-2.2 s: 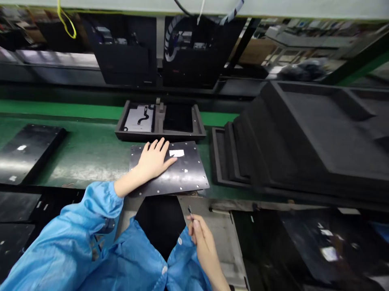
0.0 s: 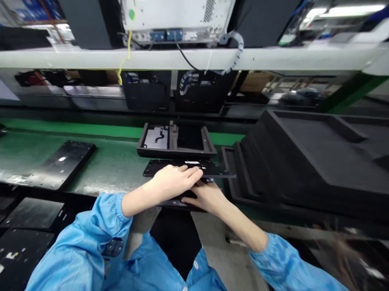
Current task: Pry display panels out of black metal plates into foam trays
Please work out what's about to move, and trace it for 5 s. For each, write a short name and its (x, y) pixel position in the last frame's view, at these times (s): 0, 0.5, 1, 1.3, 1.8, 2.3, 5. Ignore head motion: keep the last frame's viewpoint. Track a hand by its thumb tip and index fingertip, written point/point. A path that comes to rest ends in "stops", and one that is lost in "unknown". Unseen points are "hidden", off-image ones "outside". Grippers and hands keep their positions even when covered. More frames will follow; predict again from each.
black metal plate with white label: (188, 170) (192, 170) (184, 183) stops
display panel with black flex cable: hidden (198, 194) (203, 155) (205, 140) (192, 134) (187, 133) (165, 122)
black two-pocket foam tray: (176, 141) (176, 141) (176, 141) (176, 141) (176, 141) (172, 139) (149, 120)
display panel with black flex cable: (157, 137) (157, 137) (157, 137) (157, 137) (157, 137) (157, 137) (140, 121)
small metal pry tool: (207, 217) (206, 226) (224, 161) (231, 137) (210, 135) hidden hidden
left hand: (189, 179)/(197, 173) (190, 177)/(198, 171) (186, 204)/(195, 197) (191, 209)/(194, 188) (191, 207)/(195, 187) (191, 207)/(195, 187) (188, 198)/(195, 188)
right hand: (185, 196)/(183, 185) (201, 197)/(197, 192) unknown

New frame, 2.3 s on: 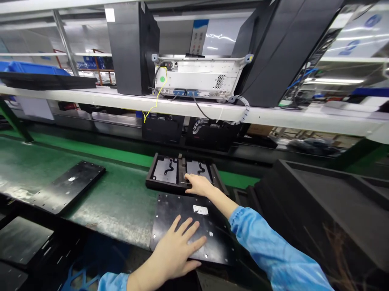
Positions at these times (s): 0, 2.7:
display panel with black flex cable: (198, 170) (177, 156)
black two-pocket foam tray: (184, 175) (165, 154)
display panel with black flex cable: (166, 171) (153, 150)
left hand: (201, 266)/(207, 238) (199, 253)/(207, 239)
right hand: (187, 191)/(186, 180) (175, 165)/(177, 159)

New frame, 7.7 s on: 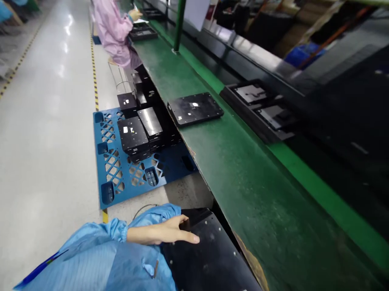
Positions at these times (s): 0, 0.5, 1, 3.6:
black metal plate with white label: hidden (197, 252) (162, 197) (149, 168)

